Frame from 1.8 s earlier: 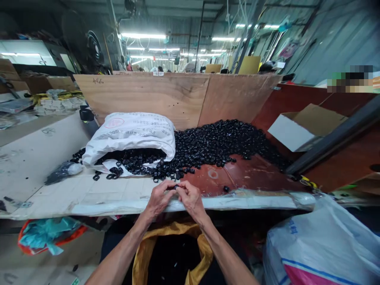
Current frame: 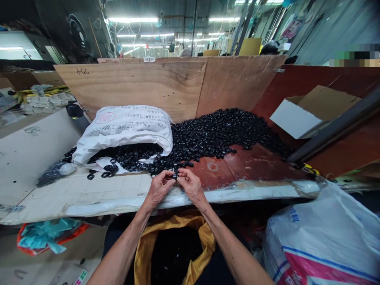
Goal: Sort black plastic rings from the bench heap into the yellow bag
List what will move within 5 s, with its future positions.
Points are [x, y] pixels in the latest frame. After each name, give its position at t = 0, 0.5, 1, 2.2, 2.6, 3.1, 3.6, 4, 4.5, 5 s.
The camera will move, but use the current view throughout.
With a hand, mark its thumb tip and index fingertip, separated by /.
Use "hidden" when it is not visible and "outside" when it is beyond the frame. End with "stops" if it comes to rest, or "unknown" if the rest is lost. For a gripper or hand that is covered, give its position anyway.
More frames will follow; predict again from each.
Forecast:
black plastic ring: hidden hidden hidden hidden hidden [179, 170] [185, 178] [183, 177] [177, 179] [176, 179]
left hand: [175, 180]/[175, 176] [174, 181]/[175, 177] [175, 181]/[175, 177] [175, 181]/[174, 177] [174, 183]/[176, 179] [168, 184]/[167, 180] [168, 186]/[171, 171] [166, 186]/[167, 172] [169, 186]/[171, 181] [171, 188]/[175, 182]
right hand: [179, 177]/[177, 173] [178, 177]/[176, 179] [178, 179]/[176, 179] [177, 178]/[176, 181] [178, 178]/[177, 180] [180, 176]/[180, 179] [189, 176]/[185, 174] [183, 179]/[179, 173] [179, 184]/[174, 177] [176, 180]/[175, 177]

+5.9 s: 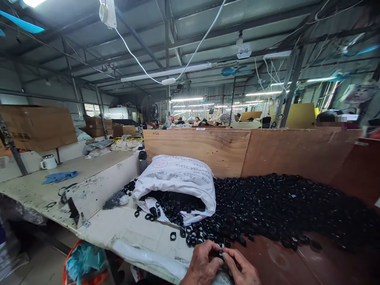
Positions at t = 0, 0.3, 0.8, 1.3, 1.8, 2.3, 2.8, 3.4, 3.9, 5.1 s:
black plastic ring: [218, 253] [223, 252] [223, 252] [222, 251] [220, 266] outside outside hidden hidden hidden
black plastic ring: hidden hidden hidden hidden hidden hidden hidden hidden [231, 245] [214, 252]
left hand: [220, 265]/[224, 257] [222, 261]/[225, 255] [224, 260]/[226, 253] [223, 257]/[223, 250] [220, 271]/[222, 265] outside/[224, 284] outside outside [207, 255]/[209, 256] [214, 260]/[213, 251]
right hand: [224, 257]/[222, 255] [226, 257]/[225, 257] [229, 252]/[227, 247] [227, 254]/[229, 266] [224, 263]/[226, 275] outside outside outside [232, 249]/[228, 244] [217, 258]/[218, 254]

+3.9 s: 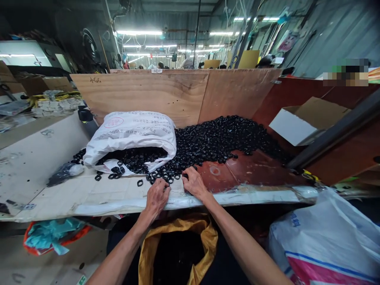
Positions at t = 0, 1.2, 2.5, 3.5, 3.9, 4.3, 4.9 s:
black plastic ring: [185, 175] [171, 185] [170, 186] [169, 185] [172, 198] hidden hidden
left hand: [167, 188]/[169, 188] [171, 189]/[170, 184] [169, 190]/[171, 185] [167, 188]/[169, 184] [170, 202]/[173, 198] [172, 206]/[173, 203] [172, 187]/[173, 187]
right hand: [185, 177]/[183, 175] [173, 187]/[174, 185] [173, 183]/[176, 193] [170, 189]/[172, 191] [174, 200]/[173, 199] [187, 188]/[188, 188] [186, 182]/[185, 184]

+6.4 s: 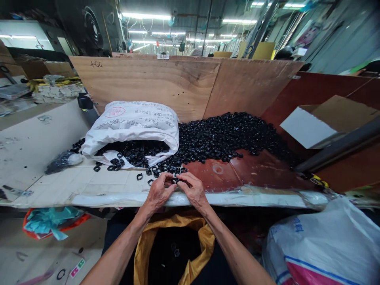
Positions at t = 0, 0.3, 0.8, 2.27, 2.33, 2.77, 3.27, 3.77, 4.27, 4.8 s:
black plastic ring: [175, 180] [176, 180] [176, 181] [175, 179] [175, 180] [176, 182] [177, 203] [176, 207] hidden hidden
left hand: [175, 185]/[173, 178] [176, 184]/[176, 180] [176, 184]/[176, 180] [174, 183]/[174, 179] [174, 183]/[174, 179] [176, 187]/[176, 182] [175, 208]/[179, 203] [176, 212]/[176, 205] [173, 190]/[172, 185] [174, 185]/[175, 180]
right hand: [180, 182]/[176, 178] [180, 182]/[177, 179] [177, 181]/[180, 189] [178, 183]/[177, 184] [178, 183]/[178, 188] [180, 186]/[178, 185] unknown

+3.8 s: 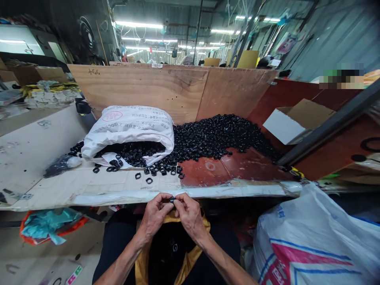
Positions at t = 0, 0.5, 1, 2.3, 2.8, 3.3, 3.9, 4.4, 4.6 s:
black plastic ring: [181, 176] [181, 178] [178, 175] [172, 177] [171, 178] [173, 177] [171, 177] stops
left hand: [172, 204]/[173, 199] [169, 186]/[169, 181] [170, 182]/[171, 178] stops
right hand: [175, 201]/[174, 204] [184, 181]/[180, 176] [178, 176]/[177, 174] [175, 179]/[174, 176] [174, 179]/[172, 178] [174, 178]/[172, 177] [173, 179]/[174, 181] [173, 175]/[174, 183] [172, 180]/[171, 180]

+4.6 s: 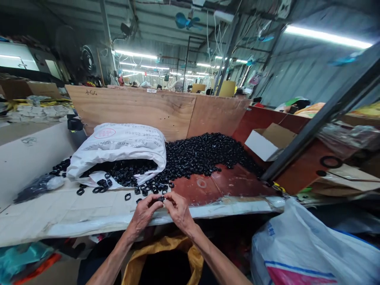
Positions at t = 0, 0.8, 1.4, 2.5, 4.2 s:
black plastic ring: [161, 199] [165, 217] [167, 271] hidden hidden
yellow bag: [163, 263] [163, 263] [163, 263] [163, 263] [173, 275]
left hand: [162, 202]/[164, 198] [167, 221]/[168, 218] [166, 276]/[169, 271] [149, 202]/[144, 183] [162, 205]/[155, 188]
right hand: [164, 200]/[163, 201] [167, 215]/[167, 221] [168, 262]/[171, 274] [190, 171]/[196, 165] outside

